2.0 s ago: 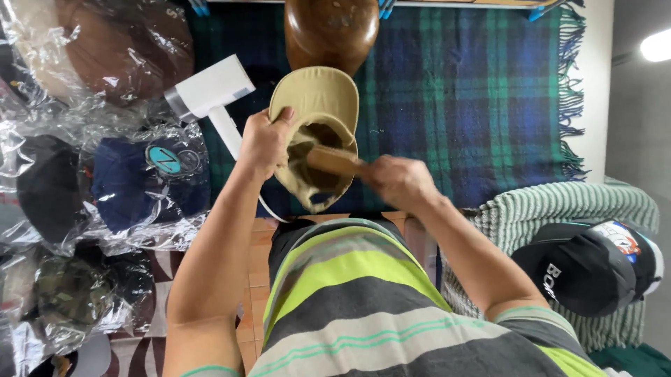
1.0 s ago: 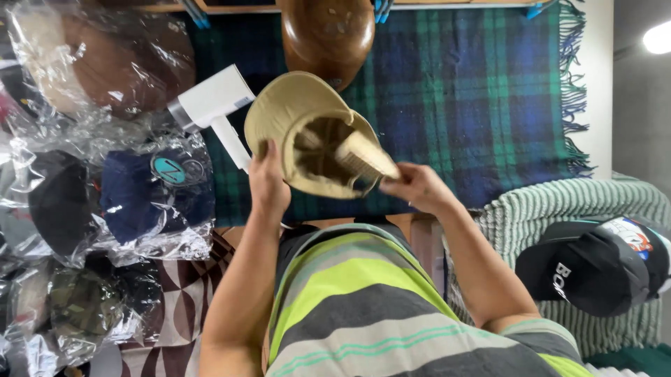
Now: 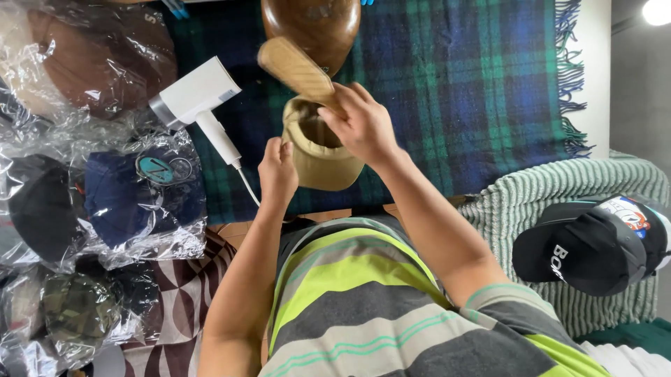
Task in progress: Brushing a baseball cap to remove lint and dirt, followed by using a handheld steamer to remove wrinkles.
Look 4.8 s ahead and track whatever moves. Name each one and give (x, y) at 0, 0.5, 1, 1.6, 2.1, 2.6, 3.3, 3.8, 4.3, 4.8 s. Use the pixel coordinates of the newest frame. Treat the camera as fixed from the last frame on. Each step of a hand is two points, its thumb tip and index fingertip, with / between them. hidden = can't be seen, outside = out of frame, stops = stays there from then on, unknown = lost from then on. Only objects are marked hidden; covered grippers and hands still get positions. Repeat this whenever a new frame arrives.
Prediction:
khaki baseball cap: (320, 145) (338, 154) (333, 146) (334, 134) (321, 116) (325, 139) (328, 131) (315, 141) (313, 126) (305, 114)
wooden bristle brush: (302, 75) (325, 157) (328, 152) (355, 134) (322, 147) (371, 130) (331, 152) (366, 133) (344, 41) (354, 71)
left hand: (288, 144)/(287, 142) (301, 163)/(300, 161) (291, 157)/(291, 156) (289, 152)/(290, 148) (290, 152)/(292, 149) (291, 160)/(289, 157) (296, 151)/(295, 152) (288, 120)/(290, 119) (282, 130)/(223, 103) (271, 127)/(287, 121)
right hand: (322, 111)/(322, 85) (341, 172)/(334, 168) (352, 168)/(343, 163) (372, 149)/(366, 139) (336, 179)/(331, 162) (383, 155)/(382, 142) (346, 166)/(339, 158) (393, 165)/(397, 155) (339, 103)/(351, 90) (354, 122)/(361, 127)

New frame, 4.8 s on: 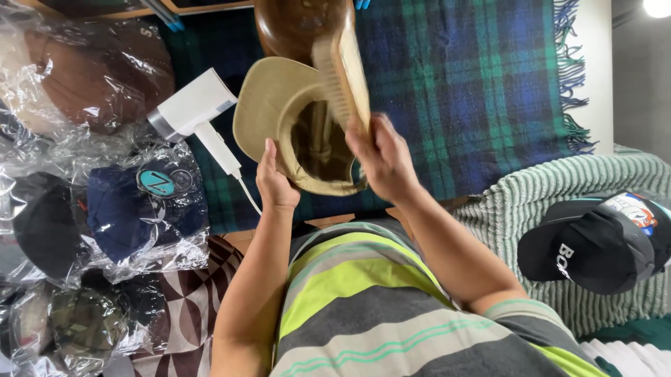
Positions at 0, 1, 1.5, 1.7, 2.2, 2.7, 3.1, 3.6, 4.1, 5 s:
khaki baseball cap: (300, 126) (309, 115) (321, 122) (317, 123) (321, 118) (305, 132) (310, 129) (287, 106) (318, 138) (317, 136)
wooden bristle brush: (347, 84) (311, 152) (325, 161) (346, 139) (328, 149) (343, 164) (353, 151) (349, 166) (330, 199) (336, 198)
left hand: (267, 140)/(283, 133) (271, 139)/(283, 127) (288, 143)/(298, 137) (282, 144)/(297, 138) (288, 140)/(300, 132) (272, 152)/(289, 144) (274, 156)/(290, 156) (257, 114)/(268, 121) (301, 109)/(303, 120) (297, 110)/(301, 112)
right hand: (348, 134)/(356, 139) (325, 180)/(321, 172) (337, 184)/(333, 170) (361, 172)/(360, 156) (342, 174)/(336, 158) (358, 187)/(355, 169) (365, 176)/(364, 154) (373, 192)/(372, 170) (342, 209)/(329, 201) (361, 207)/(347, 198)

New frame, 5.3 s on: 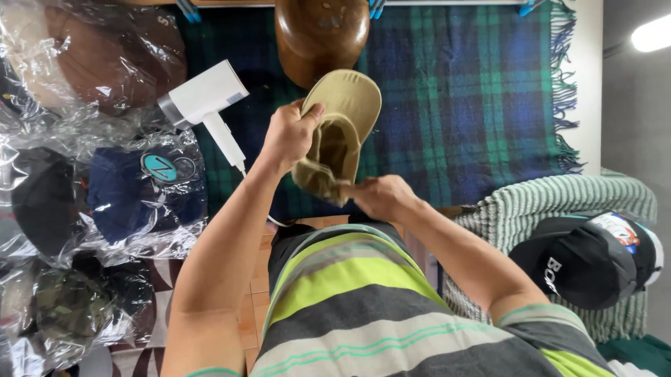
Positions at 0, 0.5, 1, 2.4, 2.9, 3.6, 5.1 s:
khaki baseball cap: (337, 132) (348, 124) (327, 124) (335, 152) (324, 139) (337, 148) (320, 177)
wooden bristle brush: (335, 188) (348, 154) (339, 182) (300, 125) (361, 147) (340, 171) (336, 105)
left hand: (326, 108)/(325, 107) (331, 110)/(331, 111) (300, 105)/(302, 100) (314, 186)/(283, 162) (289, 159)/(291, 155) (306, 171)/(306, 169) (325, 148)/(319, 136)
right hand: (355, 202)/(340, 189) (368, 177)/(363, 171) (363, 195)/(360, 184) (341, 133)/(339, 121) (373, 170)/(379, 182) (356, 177)/(350, 173) (349, 138)/(372, 143)

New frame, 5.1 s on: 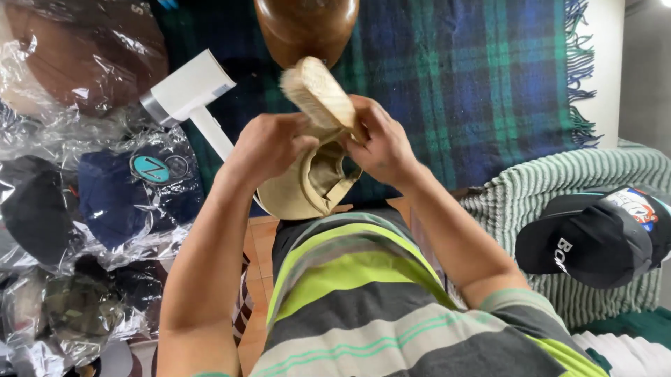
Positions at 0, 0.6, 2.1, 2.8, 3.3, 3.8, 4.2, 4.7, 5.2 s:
khaki baseball cap: (311, 176) (300, 114) (299, 102) (310, 110) (312, 107) (309, 129) (326, 139) (298, 134) (321, 137)
wooden bristle brush: (323, 97) (350, 43) (345, 136) (351, 150) (340, 169) (346, 209) (320, 142) (399, 110) (400, 122)
left hand: (315, 143)/(308, 130) (270, 125)/(279, 110) (246, 132)/(264, 114) (269, 142)/(281, 130) (273, 113)/(288, 115) (263, 120)/(274, 125) (289, 148)/(293, 132) (254, 156)/(258, 140) (297, 154)/(293, 139)
right hand: (340, 132)/(364, 137) (354, 78)/(359, 77) (359, 156)/(363, 152) (361, 166)/(366, 160) (367, 185)/(373, 181) (364, 202)/(357, 190) (334, 150)/(336, 141) (394, 127)/(408, 118) (398, 130)/(409, 129)

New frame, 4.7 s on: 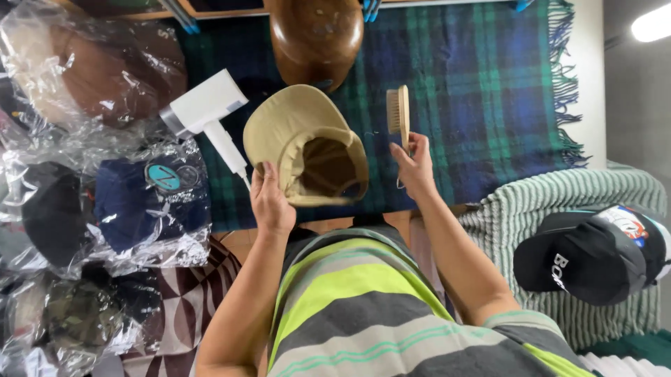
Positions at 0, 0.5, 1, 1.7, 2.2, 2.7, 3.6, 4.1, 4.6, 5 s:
khaki baseball cap: (306, 147) (328, 147) (331, 155) (321, 73) (320, 47) (322, 51) (327, 152) stops
wooden bristle brush: (401, 120) (401, 134) stops
left hand: (265, 165)/(269, 152) (306, 162)/(303, 147) (298, 203)/(307, 179) (278, 74)/(278, 49) (273, 1)/outside outside/(278, 4) (268, 126)/(275, 116) (278, 111)/(291, 99) (284, 184)/(268, 165) (291, 188)/(281, 171)
right hand: (395, 144)/(408, 136) (399, 148)/(409, 148) (367, 129)/(357, 109) (377, 49)/outside outside outside/(344, 13) (364, 101)/(354, 106) (363, 105)/(348, 95) (376, 171)/(376, 154) (365, 182)/(368, 169)

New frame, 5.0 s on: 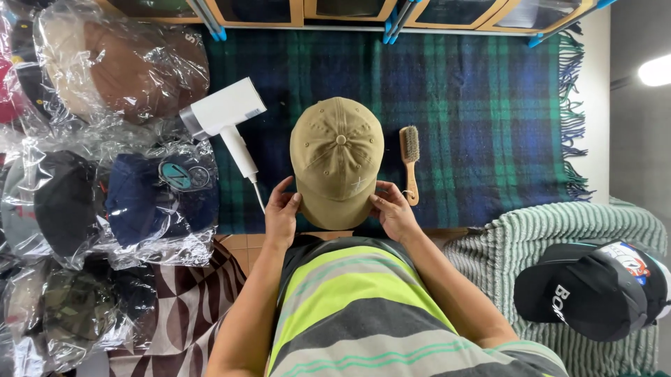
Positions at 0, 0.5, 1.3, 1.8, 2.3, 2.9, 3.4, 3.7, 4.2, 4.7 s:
wooden bristle brush: (410, 160) (410, 160) (406, 153) (350, 114) (379, 121) (353, 108) (414, 151) (395, 160) (392, 157) (352, 131)
left hand: (298, 195)/(290, 179) (320, 117)/(316, 93) (343, 171)/(301, 137) (353, 167)/(304, 131) (337, 151)/(309, 117) (305, 103)/(315, 98) (303, 186)/(287, 168) (305, 199)/(298, 185) (308, 196)/(302, 185) (357, 189)/(310, 144)
right hand: (372, 196)/(375, 183) (357, 138)/(364, 104) (399, 182)/(412, 173) (373, 150)/(367, 147) (392, 168)/(390, 150) (374, 146)/(369, 130) (404, 177)/(403, 177) (374, 194)/(385, 190) (373, 190)/(382, 186) (381, 170)/(375, 154)

